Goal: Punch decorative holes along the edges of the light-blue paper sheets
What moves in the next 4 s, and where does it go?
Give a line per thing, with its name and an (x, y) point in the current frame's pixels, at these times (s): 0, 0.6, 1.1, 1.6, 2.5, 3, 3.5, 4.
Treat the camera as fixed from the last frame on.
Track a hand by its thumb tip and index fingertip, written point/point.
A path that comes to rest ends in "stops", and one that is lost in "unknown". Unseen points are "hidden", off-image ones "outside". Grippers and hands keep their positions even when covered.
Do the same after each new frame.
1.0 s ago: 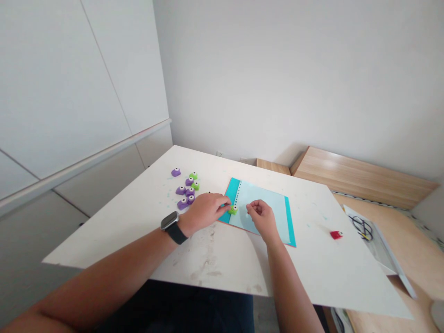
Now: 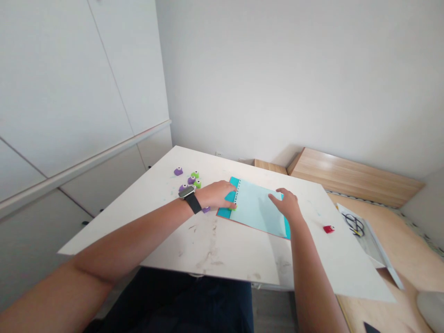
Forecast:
green craft punch: (233, 206) (233, 206) (233, 206) (223, 209) stops
left hand: (236, 208)/(237, 195) (221, 220)/(218, 208) (228, 200)/(222, 198) (227, 208)/(216, 212) (224, 209)/(223, 207) (222, 212)/(222, 208) (225, 212)/(220, 209) (223, 216)/(225, 205)
right hand: (271, 196)/(275, 193) (264, 212)/(270, 202) (242, 196)/(244, 198) (226, 207)/(229, 209) (228, 209)/(228, 209) (228, 209)/(229, 210) (226, 209)/(226, 205) (252, 201)/(253, 198)

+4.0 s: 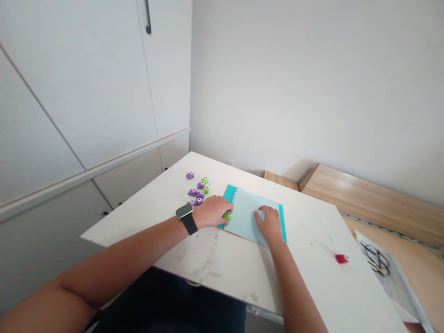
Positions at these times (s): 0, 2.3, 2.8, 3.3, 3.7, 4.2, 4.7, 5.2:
green craft punch: (228, 216) (204, 213) stops
red craft punch: (341, 259) (341, 259) (341, 259) (341, 259) (339, 250) (243, 206) (227, 211) (220, 211)

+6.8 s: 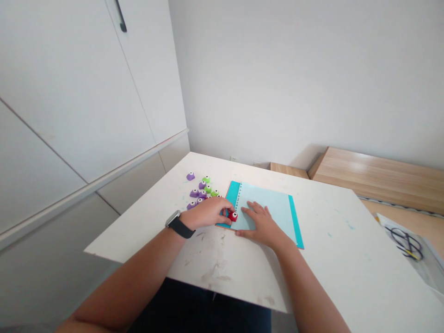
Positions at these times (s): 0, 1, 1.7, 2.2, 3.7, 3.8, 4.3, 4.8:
red craft punch: (232, 216) (233, 217) (232, 220) (233, 220) (235, 216) (236, 216) (213, 223) (194, 216)
left hand: (233, 225)/(235, 216) (233, 212)/(225, 217) (238, 225)/(226, 222) (240, 224)/(230, 222) (239, 222)/(235, 213) (238, 227)/(240, 212) (217, 231)/(219, 225) (198, 221)/(204, 206)
right hand: (238, 235)/(242, 208) (240, 211)/(242, 215) (235, 218)/(238, 221) (237, 221)/(239, 222) (241, 214)/(243, 218) (244, 210)/(245, 209) (246, 214)/(246, 205) (242, 212)/(241, 202)

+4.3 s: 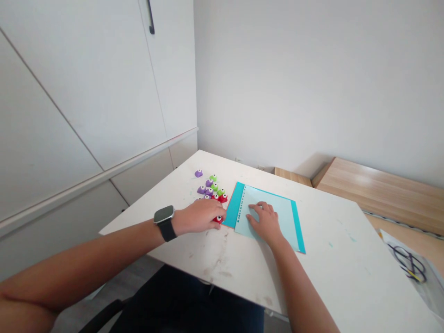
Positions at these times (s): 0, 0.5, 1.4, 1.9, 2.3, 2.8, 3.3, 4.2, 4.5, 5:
red craft punch: (218, 219) (202, 211) (197, 201) hidden hidden hidden hidden hidden hidden hidden
bunch of purple, green and red craft punches: (211, 191) (211, 191) (199, 188) (199, 179) (210, 171) (234, 168) (266, 177) (345, 237) (343, 252) (340, 257)
left hand: (222, 228)/(223, 222) (204, 216)/(211, 203) (203, 206)/(203, 187) (201, 195)/(205, 170) (214, 185)/(215, 164) (236, 181)/(239, 163) (267, 190)/(271, 171) (345, 260)/(351, 229) (349, 282)/(352, 241) (320, 231)/(317, 217)
right hand: (250, 215)/(250, 206) (246, 212)/(245, 203) (207, 199)/(209, 182) (201, 184)/(205, 170) (212, 172)/(212, 163) (237, 169)/(236, 163) (268, 178)/(267, 171) (347, 240)/(345, 226) (345, 254)/(344, 238) (376, 258)/(369, 245)

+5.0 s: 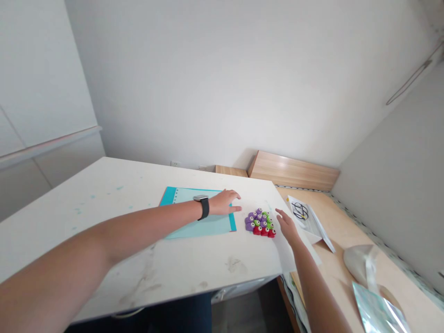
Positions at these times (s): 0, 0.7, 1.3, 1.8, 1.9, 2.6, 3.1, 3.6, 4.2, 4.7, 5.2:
purple craft punch: hidden hidden hidden (198, 194) (187, 195) (151, 220) (153, 224) (152, 221) (153, 221) (156, 220) (156, 219)
light-blue perforated paper sheet: (199, 212) (199, 212) (199, 212) (199, 212) (199, 212) (194, 214) (197, 211) (197, 210) (196, 209) (193, 207) (191, 207)
left hand: (242, 211)/(241, 201) (162, 215)/(165, 210) (162, 216)/(169, 204) (172, 206)/(172, 192) (170, 210)/(172, 193) (151, 227)/(155, 218) (152, 235)/(160, 222) (151, 227)/(157, 219) (153, 226)/(161, 214) (156, 225)/(161, 218) (156, 226)/(160, 218)
right hand: (278, 216)/(275, 209) (253, 226)/(254, 222) (249, 229)/(251, 226) (196, 196)/(202, 197) (184, 195)/(191, 199) (157, 247)/(161, 215) (167, 239)/(170, 219) (171, 228)/(169, 228) (173, 224)/(171, 228) stops

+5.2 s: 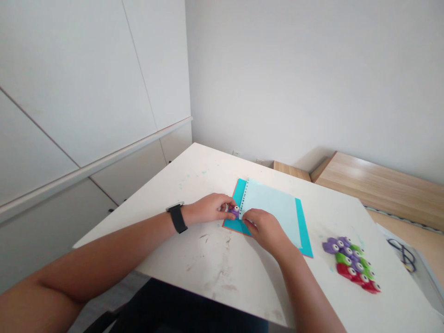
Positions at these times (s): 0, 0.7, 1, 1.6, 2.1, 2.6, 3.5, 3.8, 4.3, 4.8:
purple craft punch: (234, 211) (234, 214) (234, 213) (237, 212) (240, 215) (239, 215) (239, 217) stops
right hand: (248, 221)/(244, 224) (242, 224)/(240, 226) (244, 232)/(247, 209) (246, 228)/(247, 211) (248, 226)/(246, 211) (250, 214)/(250, 211) (241, 214)/(244, 218) (239, 215)/(246, 220) stops

